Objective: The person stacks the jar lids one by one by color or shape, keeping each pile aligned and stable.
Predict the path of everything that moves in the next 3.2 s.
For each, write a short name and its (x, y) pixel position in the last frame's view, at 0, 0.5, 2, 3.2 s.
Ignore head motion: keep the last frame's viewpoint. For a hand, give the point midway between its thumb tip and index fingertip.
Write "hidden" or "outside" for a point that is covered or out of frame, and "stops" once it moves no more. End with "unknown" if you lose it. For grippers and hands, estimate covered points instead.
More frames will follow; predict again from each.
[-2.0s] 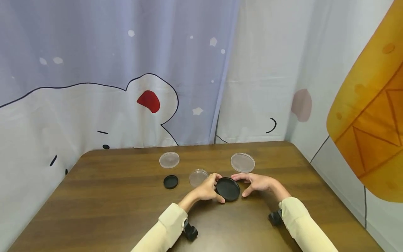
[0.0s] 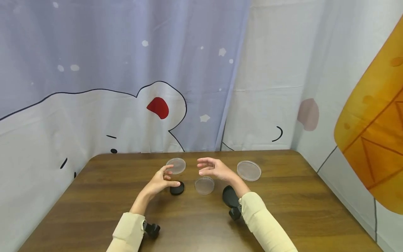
small black lid: (177, 188) (177, 188) (176, 184) (195, 163)
left hand: (175, 173) (171, 181) (172, 183) (191, 163)
right hand: (197, 166) (183, 178) (178, 182) (198, 162)

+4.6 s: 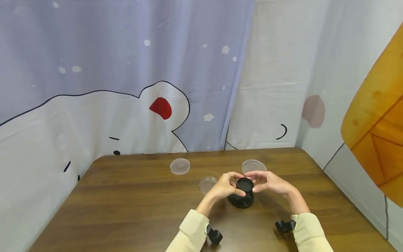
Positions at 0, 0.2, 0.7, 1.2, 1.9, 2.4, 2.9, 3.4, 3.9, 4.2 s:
small black lid: (245, 185) (245, 188) (244, 193) (243, 195) stops
left hand: (242, 186) (242, 188) (240, 194) (239, 196) (238, 195) (237, 195) (237, 182) (243, 170) stops
right hand: (246, 181) (247, 186) (245, 191) (245, 193) (244, 193) (245, 192) (253, 181) (260, 166) (259, 170) (257, 168)

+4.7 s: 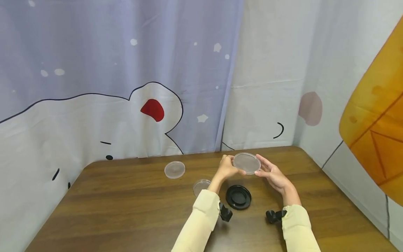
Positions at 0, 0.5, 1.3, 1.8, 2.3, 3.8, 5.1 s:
large translucent lid: (247, 163) (236, 155) (208, 167) (194, 180) (186, 189) (188, 196) (190, 199)
left hand: (238, 165) (226, 158) (198, 172) (184, 183) (175, 192) (176, 198) (179, 202)
right hand: (253, 163) (243, 153) (215, 164) (200, 176) (192, 186) (192, 192) (195, 197)

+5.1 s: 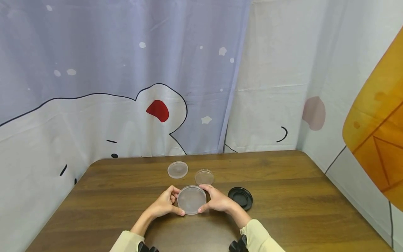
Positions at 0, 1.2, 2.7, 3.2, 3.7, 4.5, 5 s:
medium translucent lid: (178, 169) (178, 169) (177, 170) (178, 170) (180, 162) (196, 161) (201, 167)
left hand: (181, 202) (177, 180) (170, 173) (170, 173) (174, 165) (188, 164) (191, 171)
right hand: (197, 197) (197, 182) (182, 170) (180, 170) (183, 160) (199, 159) (204, 165)

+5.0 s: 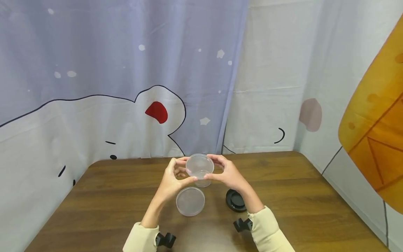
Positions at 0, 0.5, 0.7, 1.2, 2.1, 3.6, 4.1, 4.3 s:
medium translucent lid: (200, 167) (195, 173) (194, 176) (189, 181) (187, 188) (190, 198) stops
left hand: (190, 171) (186, 171) (186, 174) (183, 181) (182, 187) (183, 199) (183, 198) (182, 191)
right hand: (203, 165) (199, 171) (197, 174) (192, 179) (191, 186) (195, 197) (194, 193) (194, 186)

